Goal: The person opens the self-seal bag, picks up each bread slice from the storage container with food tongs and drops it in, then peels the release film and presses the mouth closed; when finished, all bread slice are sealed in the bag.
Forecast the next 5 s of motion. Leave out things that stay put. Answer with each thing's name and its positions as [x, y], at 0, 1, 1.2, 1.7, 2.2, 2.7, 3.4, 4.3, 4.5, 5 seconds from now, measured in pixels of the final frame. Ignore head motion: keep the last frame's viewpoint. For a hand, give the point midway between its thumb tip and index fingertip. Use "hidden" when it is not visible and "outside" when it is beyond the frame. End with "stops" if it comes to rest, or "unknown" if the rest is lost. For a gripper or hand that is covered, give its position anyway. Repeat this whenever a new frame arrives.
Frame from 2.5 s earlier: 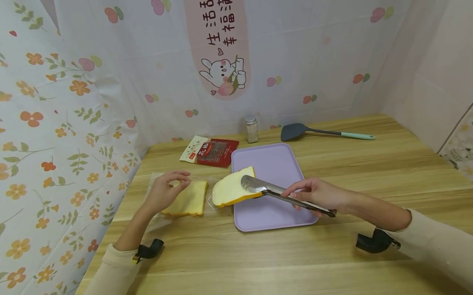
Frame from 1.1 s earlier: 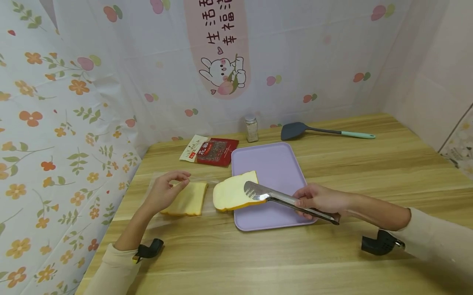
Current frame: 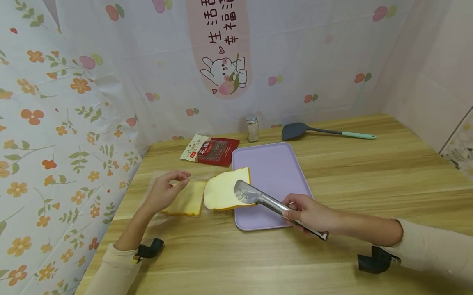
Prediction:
metal food tongs: [277, 206] [267, 213] [266, 212] [265, 215] [263, 216] [256, 219] [248, 214] [238, 213] stops
bread slice with orange crust: [227, 190] [221, 193] [218, 193] [216, 196] [216, 196] [211, 197] [203, 197] [198, 196] [196, 199] [193, 202]
left hand: [190, 182] [194, 183] [196, 183] [200, 187] [200, 184] [199, 183] [199, 183] [201, 183] [199, 184] [205, 184]
right hand: [285, 216] [274, 221] [273, 222] [272, 223] [269, 226] [262, 227] [254, 223] [246, 221] stops

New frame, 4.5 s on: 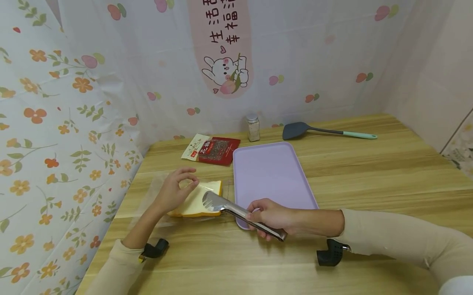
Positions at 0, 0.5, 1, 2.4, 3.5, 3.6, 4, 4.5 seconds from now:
metal food tongs: [241, 214] [240, 214] [239, 216] [223, 207] [241, 204] [243, 204] [265, 205] [293, 191]
bread slice with orange crust: [197, 198] [195, 201] [194, 203] [187, 200] [193, 206] stops
clear self-seal bag: [182, 200] [183, 201] [183, 201] [184, 200] [193, 205] stops
right hand: [248, 222] [248, 222] [245, 223] [225, 213] [249, 211] [253, 211] [277, 211] [305, 193]

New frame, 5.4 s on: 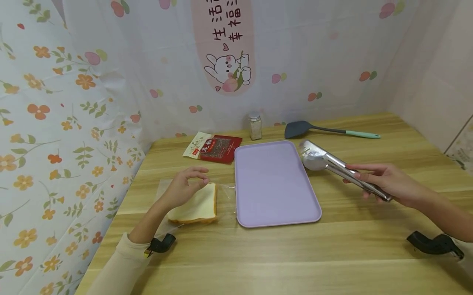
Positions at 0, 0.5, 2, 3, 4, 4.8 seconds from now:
metal food tongs: [341, 170] [350, 163] [353, 170] stops
bread slice with orange crust: [194, 203] [194, 203] [194, 203] [194, 203] [212, 177] [209, 175]
clear self-seal bag: [194, 204] [194, 205] [194, 205] [195, 205] [215, 175] [215, 169]
left hand: [211, 182] [211, 183] [213, 182] [214, 182] [190, 147] [185, 146]
right hand: [354, 170] [363, 167] [252, 215] [220, 230] [255, 184] [257, 170]

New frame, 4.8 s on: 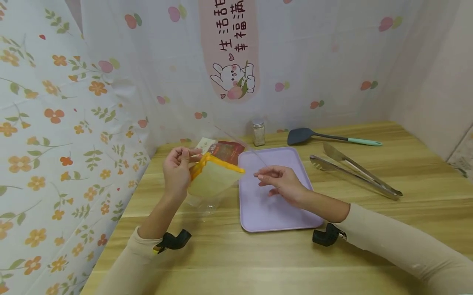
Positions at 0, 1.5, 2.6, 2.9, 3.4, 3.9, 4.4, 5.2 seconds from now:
bread slice with orange crust: [214, 178] [242, 172] [253, 172] [252, 177] [255, 174] [261, 183] [244, 191] [261, 197]
clear self-seal bag: [220, 172] [241, 171] [250, 166] [251, 168] [254, 166] [259, 174] [245, 180] [262, 183]
left hand: [191, 150] [207, 152] [211, 149] [209, 148] [214, 147] [220, 142] [236, 132] [251, 134]
right hand: [261, 175] [280, 132] [290, 122] [292, 122] [293, 126] [305, 133] [273, 135] [252, 129]

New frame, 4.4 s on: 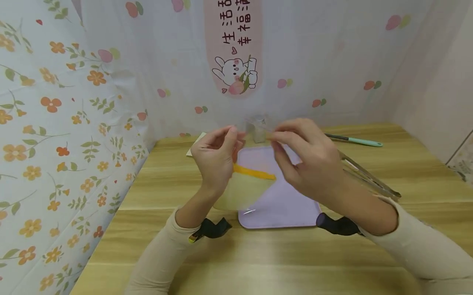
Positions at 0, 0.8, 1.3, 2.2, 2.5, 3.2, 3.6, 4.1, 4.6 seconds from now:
bread slice with orange crust: [245, 188] [262, 194] [262, 196] [261, 202] stops
clear self-seal bag: [246, 177] [263, 181] [264, 182] [267, 188] stops
left hand: [239, 128] [254, 131] [259, 134] [264, 149] [266, 148] [270, 149] [269, 149] [268, 149] [263, 147]
right hand: [277, 133] [255, 126] [260, 131] [269, 143] [273, 142] [273, 143] [274, 141] [278, 141] [287, 128]

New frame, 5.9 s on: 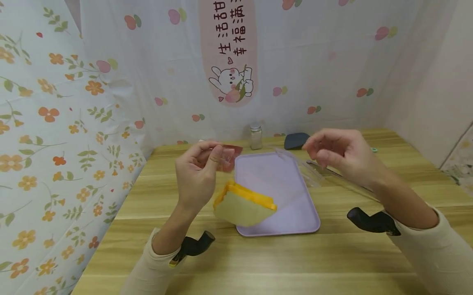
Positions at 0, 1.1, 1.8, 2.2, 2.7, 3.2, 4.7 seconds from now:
bread slice with orange crust: [243, 206] [236, 203] [230, 200] [228, 202] [227, 203] [251, 195] [273, 198]
clear self-seal bag: [253, 188] [245, 187] [240, 184] [239, 187] [237, 187] [249, 184] [267, 190]
thin clear release film strip: [290, 154] [320, 146] [359, 183] [350, 188] [336, 196] stops
left hand: [225, 147] [211, 142] [209, 138] [207, 140] [206, 141] [208, 144] [219, 177]
right hand: [311, 152] [353, 150] [379, 174] unknown

